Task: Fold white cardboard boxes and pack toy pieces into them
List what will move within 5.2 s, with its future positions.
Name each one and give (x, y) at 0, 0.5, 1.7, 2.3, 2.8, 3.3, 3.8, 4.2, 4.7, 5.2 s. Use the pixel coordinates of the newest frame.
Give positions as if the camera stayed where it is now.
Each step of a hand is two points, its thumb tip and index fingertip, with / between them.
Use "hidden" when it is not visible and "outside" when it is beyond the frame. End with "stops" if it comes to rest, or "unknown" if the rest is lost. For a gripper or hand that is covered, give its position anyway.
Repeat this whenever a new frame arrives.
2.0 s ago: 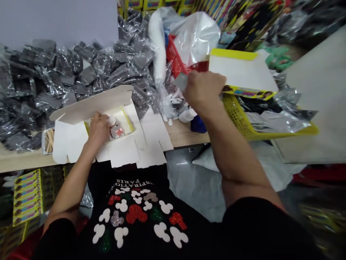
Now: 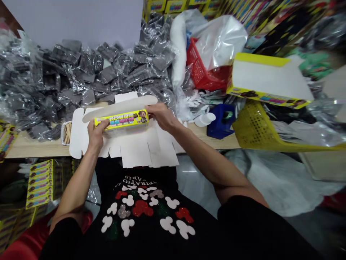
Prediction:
yellow printed cardboard box: (122, 120) (122, 121) (122, 117) (144, 117) (144, 115) (144, 116) (146, 119) (147, 119) (140, 118) (142, 118)
left hand: (108, 120)/(105, 119) (110, 117)/(107, 120) (102, 115)/(107, 114) (150, 119)/(151, 114) (151, 118)/(153, 113) (151, 119)/(153, 114) (150, 124)/(153, 122) (150, 125)/(157, 119) (162, 117)/(157, 116) (159, 119)/(163, 117)
right hand: (141, 106)/(144, 113) (143, 103)/(142, 104) (142, 116)/(134, 109) (238, 119)/(231, 118) (225, 122)/(223, 122) (231, 127)/(238, 131) (166, 126)/(161, 122) (156, 120)/(163, 106) (161, 127)/(165, 111) (233, 120)/(234, 121)

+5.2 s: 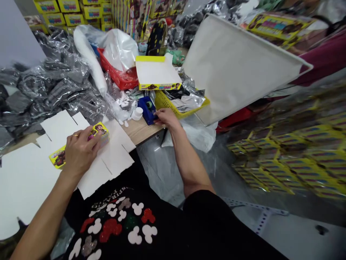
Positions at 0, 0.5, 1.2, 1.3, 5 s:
yellow printed cardboard box: (80, 145) (88, 145) (76, 145) (73, 141) hidden
yellow printed cardboard box: (46, 170) (46, 170) (46, 170) (46, 170) (87, 147)
left hand: (97, 139)/(101, 134) (88, 152)/(85, 140) (73, 161)/(68, 150) (70, 159)/(67, 150) (97, 183)/(71, 161)
right hand: (154, 113)/(155, 114) (154, 128)/(156, 128) (87, 155)/(81, 137) (85, 157)/(79, 137) (96, 162)/(96, 158)

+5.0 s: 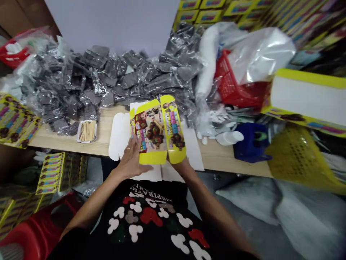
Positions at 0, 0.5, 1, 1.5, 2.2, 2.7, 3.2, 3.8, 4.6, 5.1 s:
yellow printed cardboard box: (156, 131) (129, 125) (131, 127) (128, 120) (153, 116) (142, 102) (146, 116) (132, 135) (127, 122) (137, 128)
left hand: (152, 166)/(140, 135) (117, 144)/(118, 132) (121, 140)/(116, 127) (117, 131)/(102, 125) (123, 136)/(120, 137) (123, 132)/(123, 130) (123, 123)/(121, 123) (126, 162)/(126, 155) (122, 145)/(116, 123) (123, 140)/(121, 145)
right hand: (158, 149)/(156, 145) (166, 134)/(169, 139) (159, 130)/(162, 139) (129, 147)/(133, 152) (124, 154)/(121, 146) (138, 144)/(133, 141) (159, 136)/(159, 122) (153, 147)/(148, 136) (138, 123)/(139, 120) (151, 151)/(150, 153)

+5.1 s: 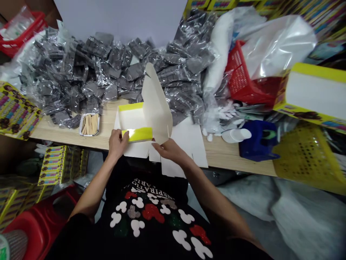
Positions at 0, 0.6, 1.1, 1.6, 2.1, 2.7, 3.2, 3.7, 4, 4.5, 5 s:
yellow printed cardboard box: (141, 121) (145, 121) (156, 92) (151, 109) (142, 127) (139, 120) (140, 113) (141, 119) (143, 119) (146, 122) (146, 120)
thin wooden stick: hidden hidden hidden hidden hidden (141, 124) (148, 126) (150, 131) (151, 134) hidden hidden
left hand: (125, 133)/(123, 138) (130, 135)/(127, 138) (137, 134)/(127, 118) (117, 141)/(115, 132) (87, 126)/(85, 131) (132, 125)/(133, 127) (146, 128)/(146, 127) (146, 134)/(144, 135) (147, 135)/(147, 136) (151, 137)/(152, 134) (150, 137)/(151, 133)
right hand: (154, 145)/(152, 147) (134, 141)/(129, 142) (147, 132)/(136, 129) (162, 135)/(153, 136) (166, 135)/(152, 130) (159, 113)/(149, 110) (220, 114)/(207, 111) (222, 112)/(220, 102) (225, 101)/(221, 100) unknown

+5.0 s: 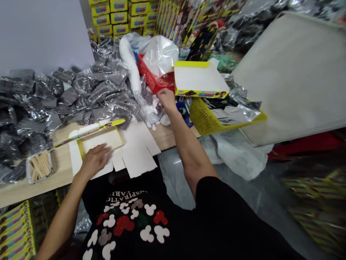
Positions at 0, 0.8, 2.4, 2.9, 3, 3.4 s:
yellow printed cardboard box: (100, 141) (101, 140) (93, 138) (94, 141) (93, 140) (92, 135)
dark gray wrapped toy piece: hidden (148, 136) (91, 142) (91, 144) (90, 142) (89, 138)
left hand: (109, 155)/(111, 150) (84, 152)/(73, 134) (96, 156)/(102, 151) (94, 159)/(100, 154) (94, 156)/(100, 152) (94, 149)/(99, 145)

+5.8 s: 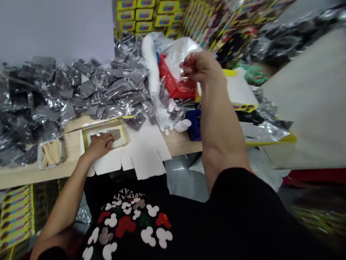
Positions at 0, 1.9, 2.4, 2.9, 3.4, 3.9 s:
dark gray wrapped toy piece: (96, 138) (103, 135) (103, 137) (102, 135) (102, 138) (102, 138)
small clear bag with red pieces: (187, 74) (116, 128) stops
white sachet with green print: hidden hidden hidden (163, 110) (165, 107) (90, 153)
white sachet with green print: hidden hidden hidden (168, 103) (181, 99) (142, 134)
left hand: (111, 142)/(116, 138) (105, 147)/(108, 144) (105, 148)/(108, 145) (104, 148)/(107, 145) (112, 151)/(112, 144) (87, 150)/(83, 150)
right hand: (185, 65)/(185, 67) (179, 110)/(183, 103) (179, 104)/(177, 99) (169, 109)/(167, 107) (167, 107)/(164, 108) (143, 133)/(145, 133)

